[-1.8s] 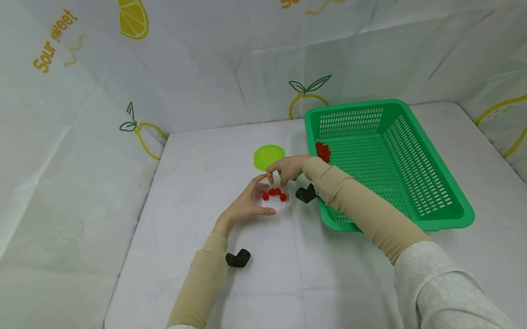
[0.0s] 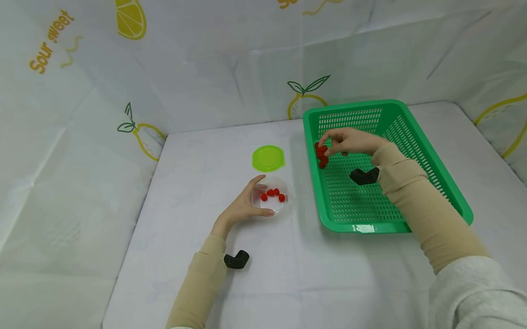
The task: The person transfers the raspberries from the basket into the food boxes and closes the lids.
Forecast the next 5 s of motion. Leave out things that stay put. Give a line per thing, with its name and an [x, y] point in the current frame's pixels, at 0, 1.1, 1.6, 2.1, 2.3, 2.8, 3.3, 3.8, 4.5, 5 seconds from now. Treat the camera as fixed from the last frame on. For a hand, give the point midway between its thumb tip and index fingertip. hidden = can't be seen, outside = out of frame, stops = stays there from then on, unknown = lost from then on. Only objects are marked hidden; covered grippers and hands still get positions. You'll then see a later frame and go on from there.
red raspberry: hidden hidden [325, 161] [325, 159] [324, 156] [325, 154] [309, 154] [277, 163] [269, 178] [269, 185]
right hand: [329, 150] [329, 164] [330, 165] [332, 163] [335, 162] [333, 155] [315, 154] [284, 164] [274, 178] [276, 184]

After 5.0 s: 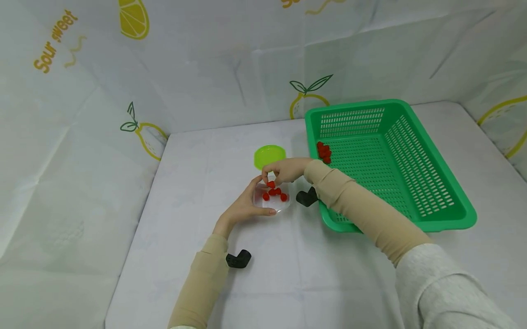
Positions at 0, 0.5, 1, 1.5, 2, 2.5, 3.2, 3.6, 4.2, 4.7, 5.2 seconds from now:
red raspberry: [271, 185] [272, 186] [279, 208] stops
right hand: [278, 184] [278, 187] [277, 187] [276, 186] [282, 170] [313, 146] [334, 152] [335, 159] [335, 160] [338, 156] [337, 149]

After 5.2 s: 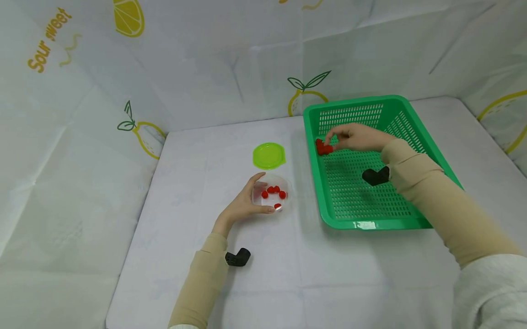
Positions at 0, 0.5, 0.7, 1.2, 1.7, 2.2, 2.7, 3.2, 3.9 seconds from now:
red raspberry: [329, 149] [302, 157] [288, 163] [271, 175] [266, 183] [267, 188] [268, 190] [270, 204] [270, 204]
right hand: [336, 146] [309, 155] [295, 161] [277, 173] [272, 180] [275, 186] [275, 188] [275, 189] [278, 164]

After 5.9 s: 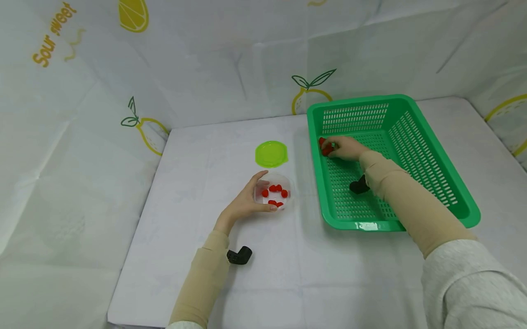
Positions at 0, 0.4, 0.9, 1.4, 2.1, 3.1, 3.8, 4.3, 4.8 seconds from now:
red raspberry: [326, 150] [326, 150] [328, 147] [322, 142] [275, 175] [275, 196] stops
right hand: [332, 151] [332, 151] [334, 147] [329, 141] [281, 163] [276, 168] [318, 128] [334, 133] [339, 146]

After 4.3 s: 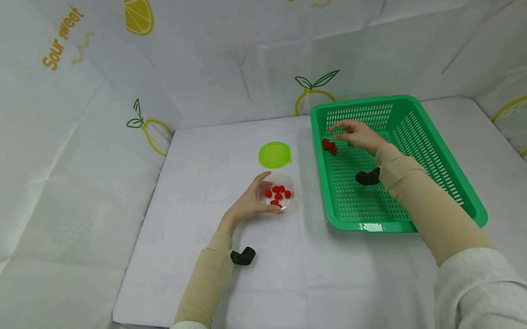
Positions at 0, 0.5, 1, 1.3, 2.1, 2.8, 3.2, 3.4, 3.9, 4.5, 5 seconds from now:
red raspberry: [333, 151] [333, 151] [333, 151] [331, 154] [329, 154] [330, 149] [318, 150] [305, 156] [276, 172] [271, 183] [270, 188]
right hand: [338, 133] [343, 147] [341, 151] [341, 155] [335, 154] [338, 151] [325, 151] [311, 156] [282, 172] [277, 184] [277, 188]

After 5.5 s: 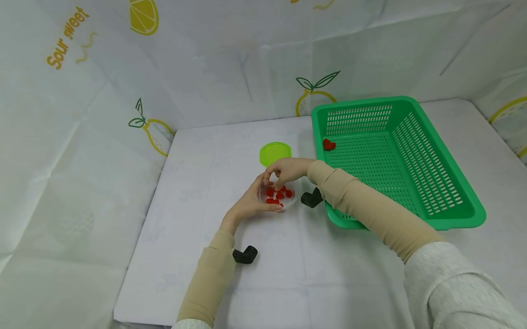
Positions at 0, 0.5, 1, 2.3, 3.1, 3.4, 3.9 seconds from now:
red raspberry: [333, 145] [333, 145] [333, 145] [333, 145] [335, 145] [338, 141] [332, 129]
right hand: [277, 187] [278, 175] [307, 138] [339, 142] [343, 146] [344, 141] [338, 131]

